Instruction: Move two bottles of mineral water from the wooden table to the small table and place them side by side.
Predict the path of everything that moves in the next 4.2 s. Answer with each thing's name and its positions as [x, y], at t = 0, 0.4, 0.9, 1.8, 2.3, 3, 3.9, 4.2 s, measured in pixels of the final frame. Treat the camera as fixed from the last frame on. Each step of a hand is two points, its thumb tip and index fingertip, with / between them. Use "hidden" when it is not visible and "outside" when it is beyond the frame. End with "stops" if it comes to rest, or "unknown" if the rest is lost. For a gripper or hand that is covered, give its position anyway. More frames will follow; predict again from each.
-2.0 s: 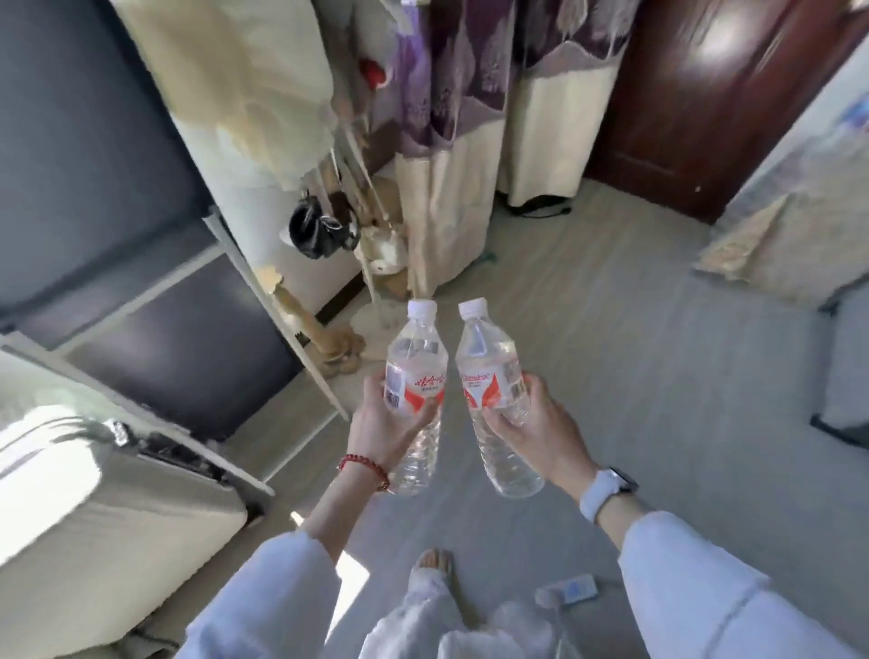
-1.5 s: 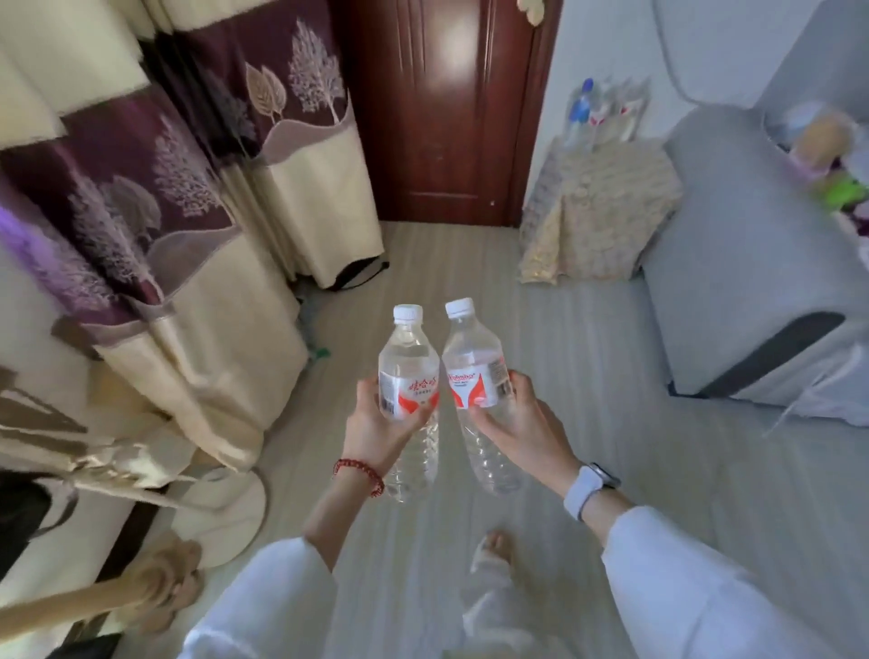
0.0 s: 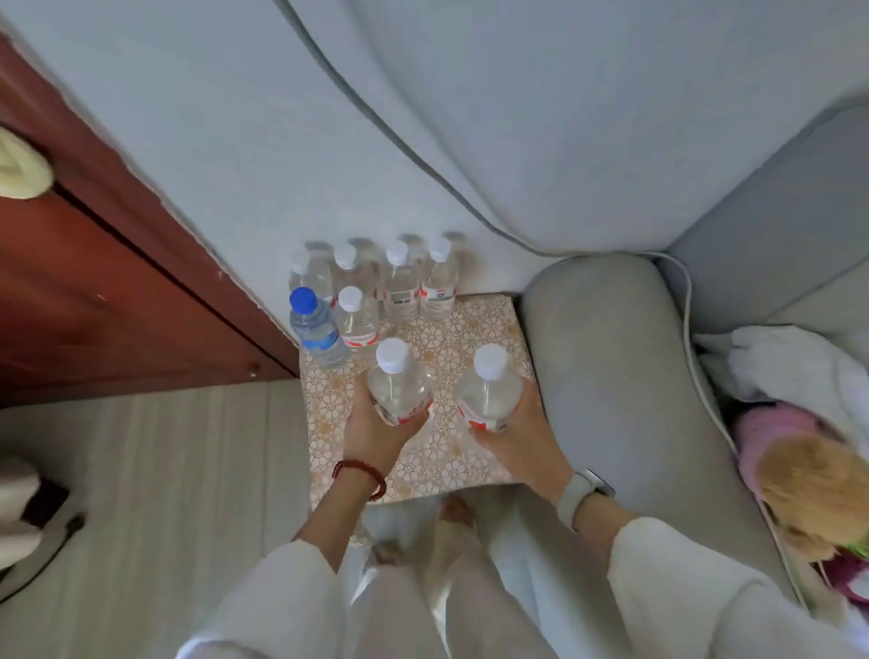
white-capped water bottle with red and white label: [399, 386] [418, 350] [414, 337] [407, 307] [407, 303] hidden hidden hidden
white-capped water bottle with red and white label: [487, 391] [468, 337] [462, 335] [447, 304] [449, 300] hidden hidden hidden
left hand: [427, 413]/[384, 377] [434, 366]/[403, 330] [426, 347]/[407, 310] [405, 322]/[411, 289] [408, 316]/[392, 271] unknown
right hand: [468, 427]/[501, 383] [446, 357]/[477, 324] [451, 347]/[464, 302] [433, 300]/[457, 283] [448, 296]/[464, 266] unknown

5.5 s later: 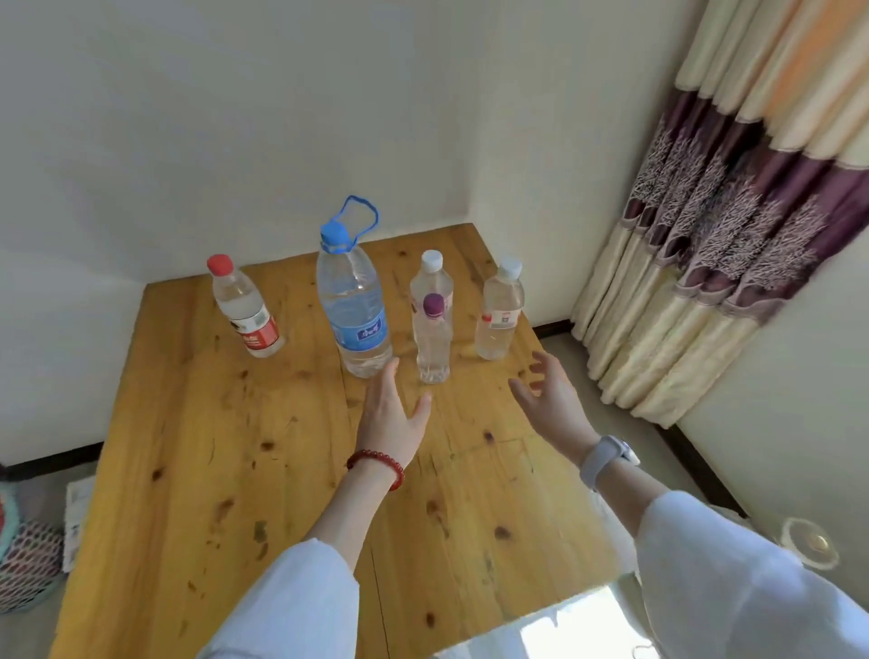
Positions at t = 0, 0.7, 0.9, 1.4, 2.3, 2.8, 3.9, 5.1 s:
purple-capped clear water bottle: [433, 341] [438, 351] [456, 377] outside hidden hidden hidden hidden
white-capped water bottle with red and white label: [498, 314] [505, 324] [538, 372] outside hidden hidden hidden hidden
left hand: [427, 393]/[396, 356] [459, 361]/[430, 329] [474, 382]/[446, 344] outside unknown
right hand: [509, 379]/[534, 350] [488, 330]/[515, 321] [519, 379]/[555, 366] outside unknown

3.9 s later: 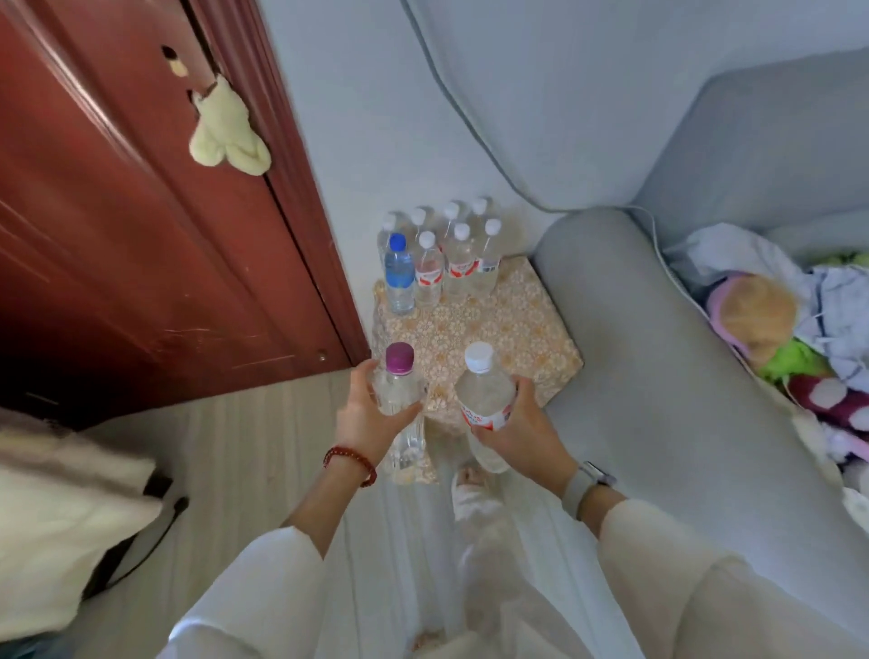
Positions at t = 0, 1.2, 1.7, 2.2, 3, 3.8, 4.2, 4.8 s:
purple-capped clear water bottle: [399, 401] [403, 296] [405, 293] [405, 290] hidden hidden hidden hidden
white-capped water bottle with red and white label: [485, 402] [442, 280] [436, 280] [434, 277] hidden hidden hidden hidden
left hand: [420, 400]/[381, 360] [413, 305]/[400, 283] [414, 302]/[402, 283] [416, 299]/[387, 273] outside unknown
right hand: [469, 420]/[502, 379] [428, 288]/[443, 266] [421, 288]/[438, 268] [428, 286]/[448, 257] outside unknown

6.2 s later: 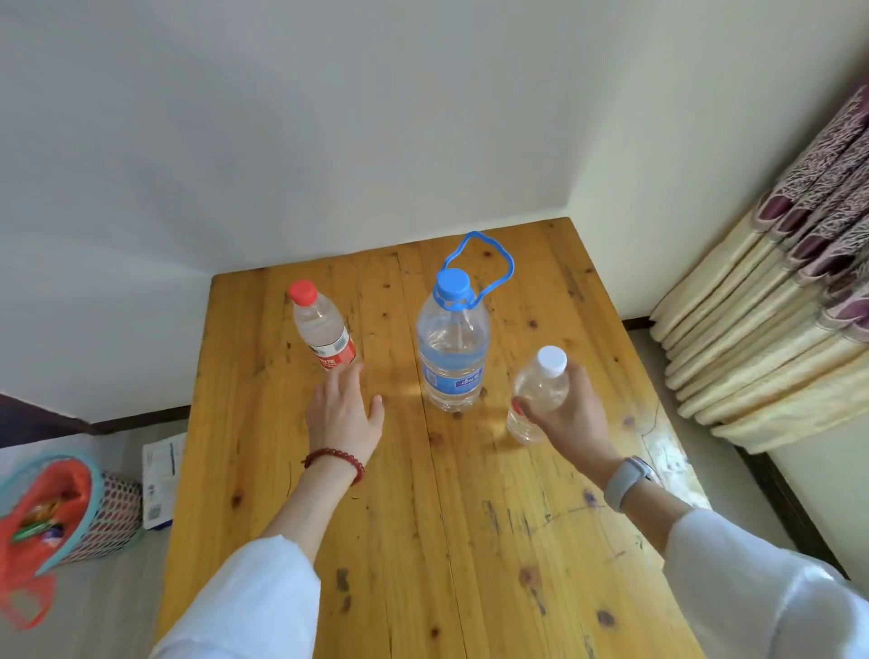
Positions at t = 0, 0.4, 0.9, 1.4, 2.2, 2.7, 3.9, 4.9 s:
red-capped water bottle with red label: [323, 330] [323, 327] [345, 387] outside hidden hidden hidden hidden
white-capped water bottle with red and white label: [536, 395] [436, 433] [434, 452] outside hidden hidden hidden hidden
left hand: [376, 393]/[358, 362] [348, 337]/[297, 309] [362, 391]/[335, 356] outside unknown
right hand: [515, 398]/[552, 358] [412, 442]/[441, 392] [409, 463]/[443, 415] outside unknown

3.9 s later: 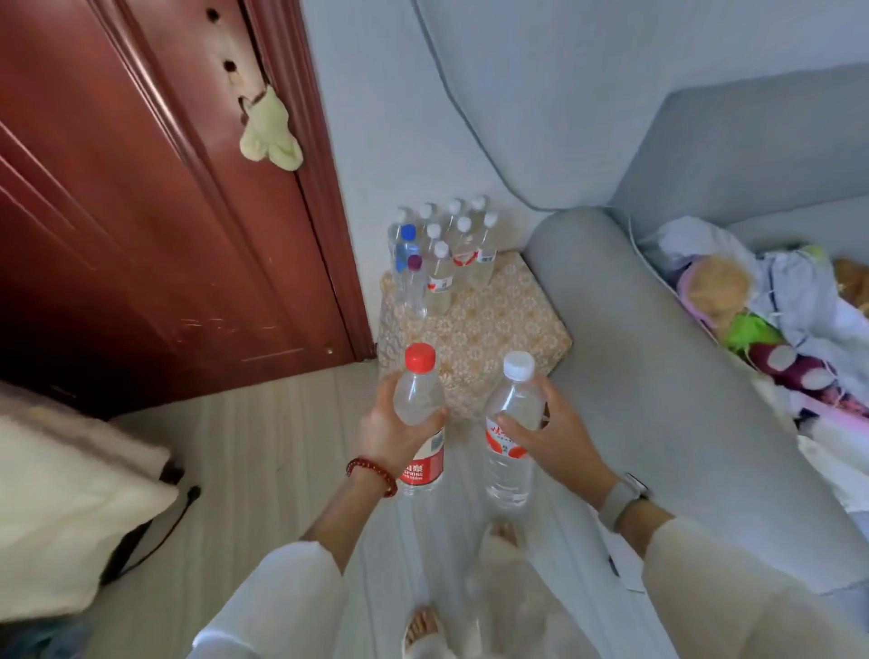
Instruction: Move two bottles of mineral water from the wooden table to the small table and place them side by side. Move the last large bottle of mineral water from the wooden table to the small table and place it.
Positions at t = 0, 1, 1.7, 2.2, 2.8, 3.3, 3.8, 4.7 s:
red-capped water bottle with red label: [420, 417] [481, 288] [470, 273] stops
white-capped water bottle with red and white label: [513, 428] [506, 280] [494, 266] [495, 262] [498, 262] [498, 262] hidden hidden
left hand: [444, 409]/[408, 377] [497, 281]/[475, 263] [471, 267]/[466, 249] [472, 270]/[468, 251] [479, 253]/[468, 229] [336, 244]/[315, 229] unknown
right hand: [492, 421]/[513, 381] [504, 279]/[501, 260] [495, 256]/[490, 245] [496, 254]/[493, 241] [499, 249]/[498, 230] [378, 235]/[367, 235] unknown

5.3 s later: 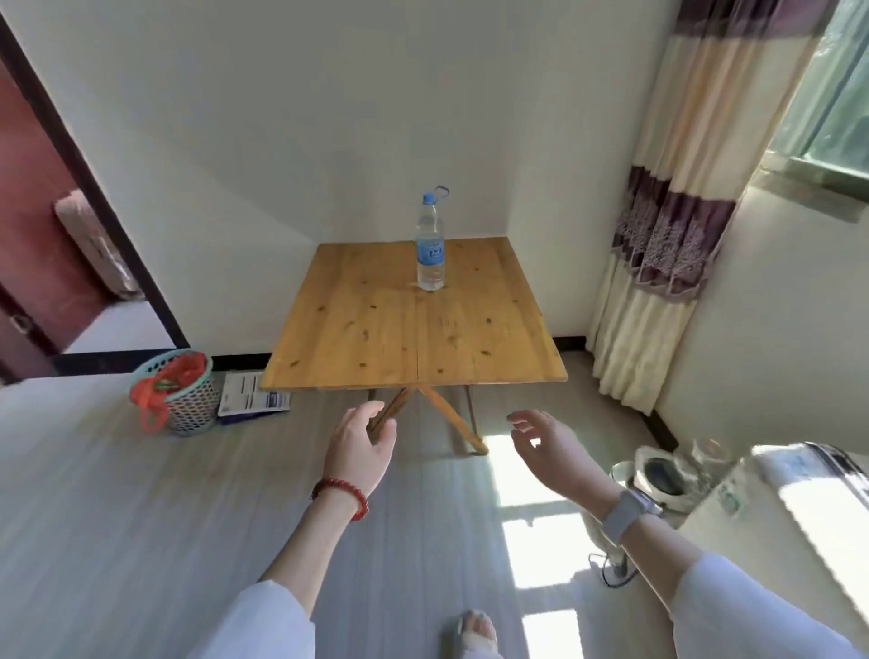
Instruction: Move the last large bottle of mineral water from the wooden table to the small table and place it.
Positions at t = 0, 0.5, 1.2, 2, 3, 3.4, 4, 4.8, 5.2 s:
large water bottle with blue cap and handle: [430, 247] [430, 247] [435, 236] [490, 288] outside hidden hidden hidden hidden
left hand: [390, 422]/[385, 407] [397, 269]/[386, 264] [447, 234]/[429, 220] [497, 249]/[498, 261] unknown
right hand: [514, 436]/[508, 423] [462, 288]/[462, 284] [461, 258]/[467, 257] [478, 275]/[502, 279] unknown

